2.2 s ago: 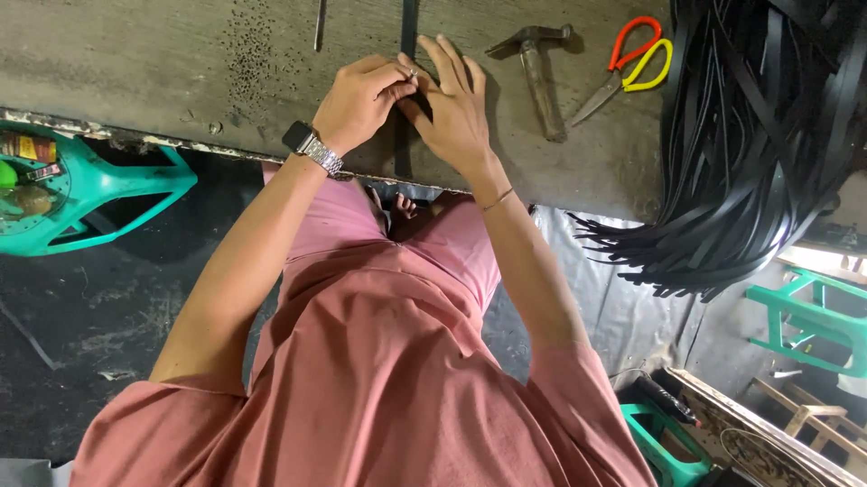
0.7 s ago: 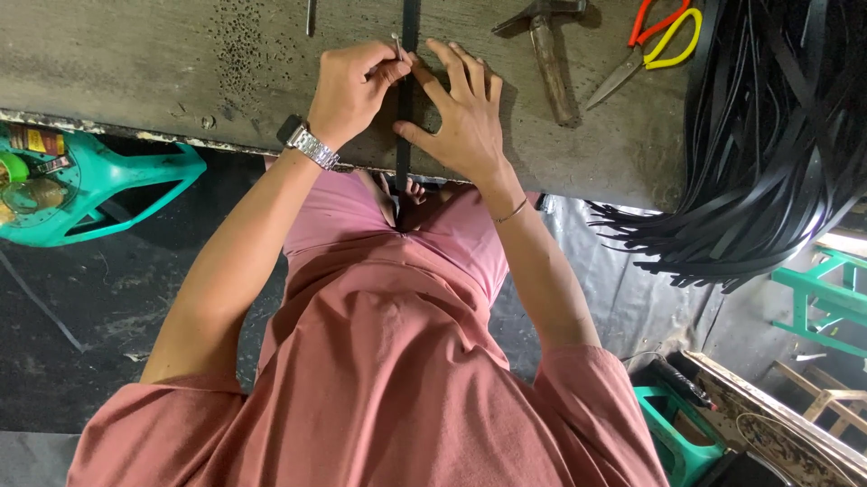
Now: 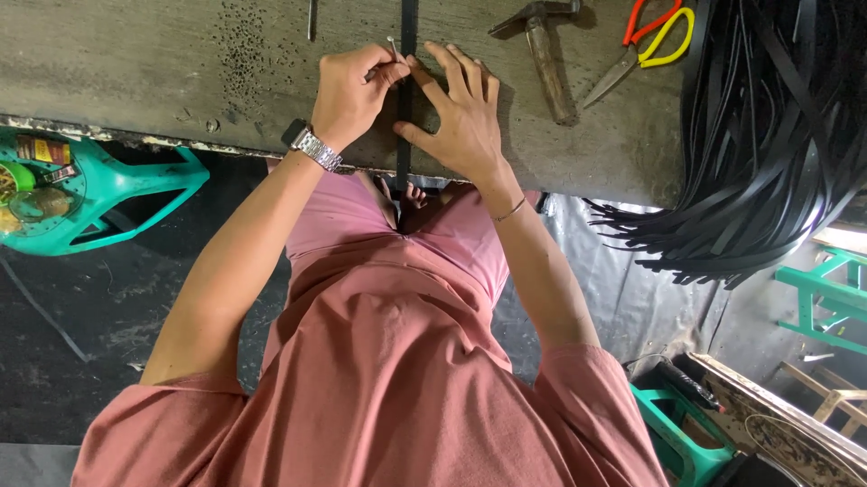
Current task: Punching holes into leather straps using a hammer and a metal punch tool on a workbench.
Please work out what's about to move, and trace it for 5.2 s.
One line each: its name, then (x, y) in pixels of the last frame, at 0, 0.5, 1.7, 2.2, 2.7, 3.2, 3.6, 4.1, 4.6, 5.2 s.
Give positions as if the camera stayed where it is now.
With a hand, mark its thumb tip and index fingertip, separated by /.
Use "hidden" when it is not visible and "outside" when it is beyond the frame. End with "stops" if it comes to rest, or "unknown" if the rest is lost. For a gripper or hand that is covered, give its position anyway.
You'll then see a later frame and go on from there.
wooden-handled hammer: (543, 57) (543, 57) (542, 54) (540, 58) (549, 55) (448, 77) (481, 87) (548, 43) (554, 44) (554, 44)
slim metal punch: (396, 50) (395, 48) (402, 53) (402, 50) (411, 56) (413, 70) (416, 71) (416, 68) (390, 44) (392, 48)
left hand: (409, 66)/(402, 67) (414, 65)/(400, 67) (398, 71)/(409, 72) (402, 69)/(409, 72) (401, 72)/(413, 73) (411, 71)/(406, 81) (414, 76)/(412, 82) (412, 79)/(413, 76) (381, 21)/(392, 41) (405, 56)/(406, 63)
right hand: (393, 123)/(411, 64) (393, 123)/(409, 65) (542, 73)/(561, 70) (538, 78)/(557, 70) (543, 69)/(561, 61) (459, 107)/(473, 123) (487, 115)/(497, 146) (525, 60)/(541, 29) (406, 97)/(412, 79) (404, 113)/(412, 66)

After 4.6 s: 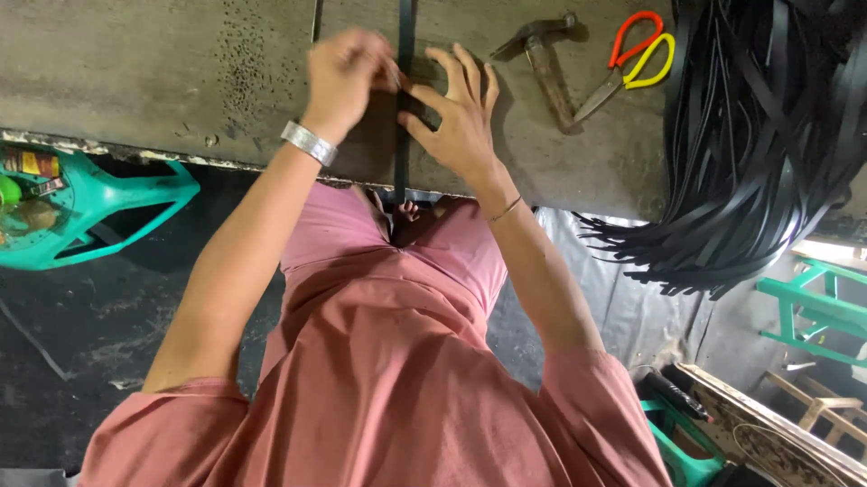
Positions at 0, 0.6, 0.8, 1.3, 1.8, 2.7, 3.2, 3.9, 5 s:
wooden-handled hammer: (545, 70) (545, 70) (545, 70) (545, 70) (545, 70) (457, 110) (489, 121) (545, 75) (545, 75)
slim metal punch: (389, 65) (391, 69) (392, 67) (394, 70) (403, 76) (412, 95) (412, 94) (414, 94) (395, 70)
black leather strap: (404, 106) (405, 114) (405, 116) stops
left hand: (380, 43)/(391, 62) (404, 77)/(404, 83) (400, 74)/(403, 85) (401, 77)/(404, 85) (407, 92)/(410, 96) (414, 101)/(406, 105) (405, 99)/(405, 112) (412, 99)/(412, 101) (402, 80)/(407, 83)
right hand: (403, 115)/(409, 97) (401, 130)/(410, 86) (401, 130)/(410, 86) (400, 128)/(411, 85) (402, 131)/(428, 73) (456, 143)/(476, 154) (482, 154)/(507, 173) (408, 108)/(400, 71) (399, 125)/(410, 83)

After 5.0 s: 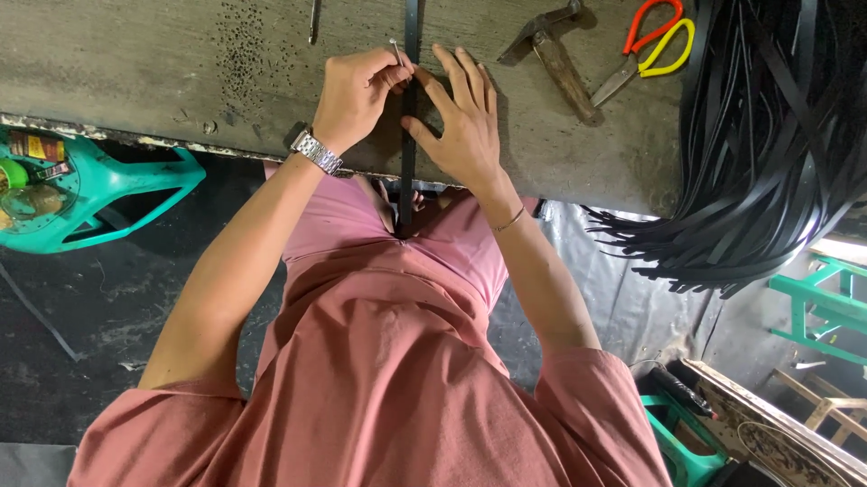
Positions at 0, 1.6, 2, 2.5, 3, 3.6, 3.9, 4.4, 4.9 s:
wooden-handled hammer: (557, 64) (466, 90) (564, 47) (564, 52) (564, 52) (564, 52) (564, 52) (564, 52) (571, 44)
slim metal punch: (398, 57) (418, 78) (420, 71) (379, 41) (393, 53) (397, 55) (399, 58) (404, 61) (415, 65)
left hand: (406, 67)/(411, 70) (410, 77)/(413, 85) (416, 83)/(418, 84) (384, 42)/(389, 57) (407, 63)/(406, 65) (406, 67)/(409, 70) (407, 69)/(411, 72) (407, 75)/(414, 75) (408, 78)/(416, 76)
right hand: (402, 115)/(415, 71) (469, 118)/(492, 123) (547, 63)/(571, 45) (401, 106)/(406, 67) (397, 130)/(410, 75) (397, 130)/(412, 76) (397, 131)/(413, 78) (404, 126)/(426, 63) (565, 58)/(575, 69)

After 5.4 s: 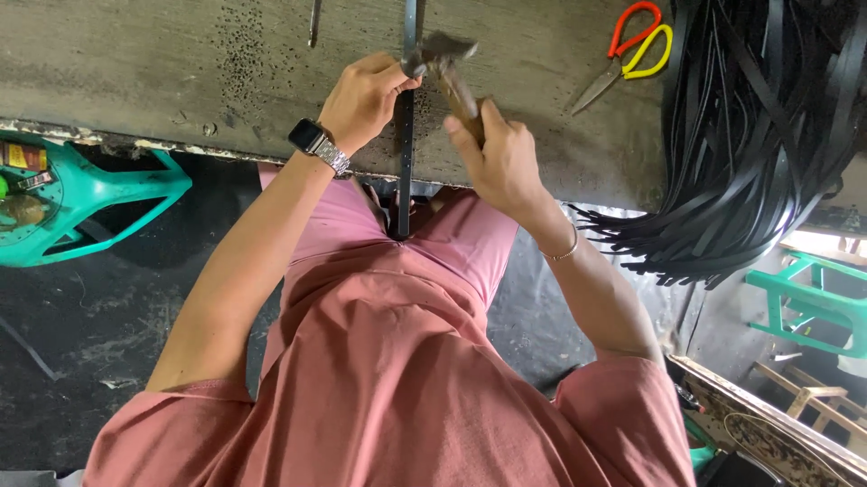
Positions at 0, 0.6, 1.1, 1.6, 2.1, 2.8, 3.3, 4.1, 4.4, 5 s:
wooden-handled hammer: (458, 93) (509, 68) (552, 58) (547, 71) stops
slim metal punch: (417, 66) (419, 66) (419, 71) (419, 70) (419, 70) (419, 70) (419, 70) (419, 70) (423, 72) (383, 38)
left hand: (398, 74)/(415, 79) (407, 75)/(410, 84) (416, 75)/(416, 70) (388, 46)/(402, 45) (384, 63)/(402, 46) (365, 205)/(385, 193) (391, 179)/(388, 132) (406, 98)/(404, 59) (418, 76)/(418, 72) (386, 29)/(383, 29)
right hand: (457, 119)/(477, 129) (496, 108)/(515, 129) (540, 77)/(564, 68) (444, 89)/(439, 61) (417, 148)/(425, 99) (396, 209)/(394, 155) (426, 180)/(441, 130) (431, 101)/(432, 65) (400, 103)/(405, 55) (394, 114)/(414, 61)

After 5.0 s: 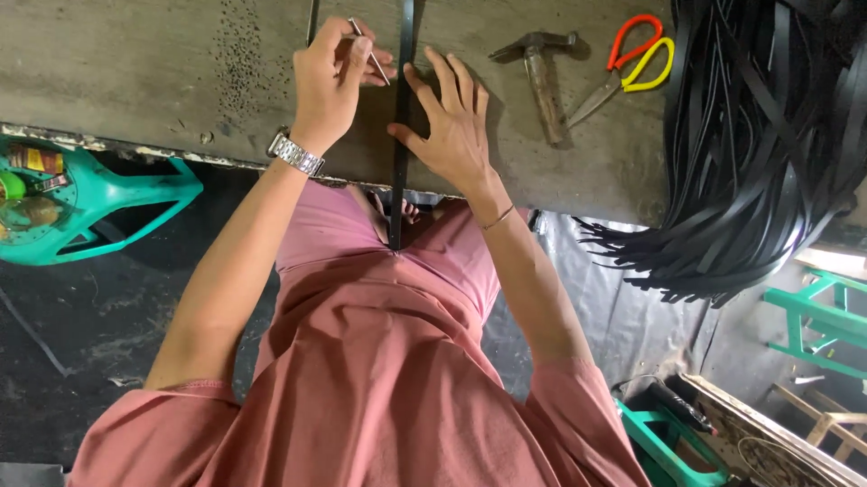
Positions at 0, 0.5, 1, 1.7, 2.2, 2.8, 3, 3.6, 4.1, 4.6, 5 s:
wooden-handled hammer: (542, 84) (542, 84) (542, 84) (539, 76) (517, 85) (464, 109) (529, 89) stops
slim metal punch: (370, 53) (385, 71) (388, 70) (407, 86) (410, 85) (413, 88) (413, 88) (412, 92) (388, 65) (382, 58) (390, 71)
left hand: (372, 44)/(373, 44) (392, 69)/(384, 71) (396, 69)/(391, 69) (403, 97)/(412, 94) (406, 93)/(409, 94) (404, 90)/(401, 100) (407, 93)/(407, 98) (411, 99)/(405, 95) (400, 79)/(400, 82) (389, 56)/(392, 60) (398, 63)/(400, 76)
right hand: (388, 126)/(408, 74) (387, 134)/(412, 95) (386, 134)/(410, 92) (487, 89)/(521, 57) (507, 109)/(523, 116) (455, 146)/(479, 138) (505, 115)/(524, 133) (425, 111)/(418, 76) (408, 113)/(417, 94) (411, 116)/(421, 75) (399, 119)/(409, 94)

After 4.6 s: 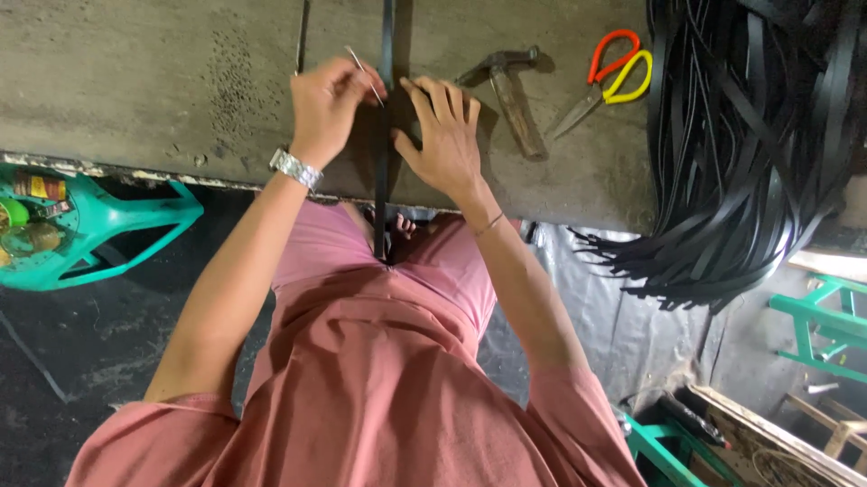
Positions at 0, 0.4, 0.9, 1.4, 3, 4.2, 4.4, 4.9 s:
wooden-handled hammer: (511, 100) (511, 100) (511, 100) (511, 100) (453, 120) (506, 96) stops
slim metal punch: (366, 77) (374, 89) (381, 81) (381, 80) (407, 105) (368, 64) (375, 64) (381, 66)
left hand: (372, 74)/(377, 79) (382, 81)/(384, 93) (390, 80)/(391, 85) (386, 83)/(391, 86) (400, 102)/(399, 108) (375, 63)/(380, 68) (383, 65)/(387, 74) (386, 75)/(392, 77)
right hand: (398, 131)/(406, 92) (387, 134)/(396, 110) (393, 131)/(398, 101) (392, 132)/(403, 108) (456, 141)/(479, 150) (391, 119)/(401, 87) (390, 121)/(402, 94) (392, 122)/(403, 97)

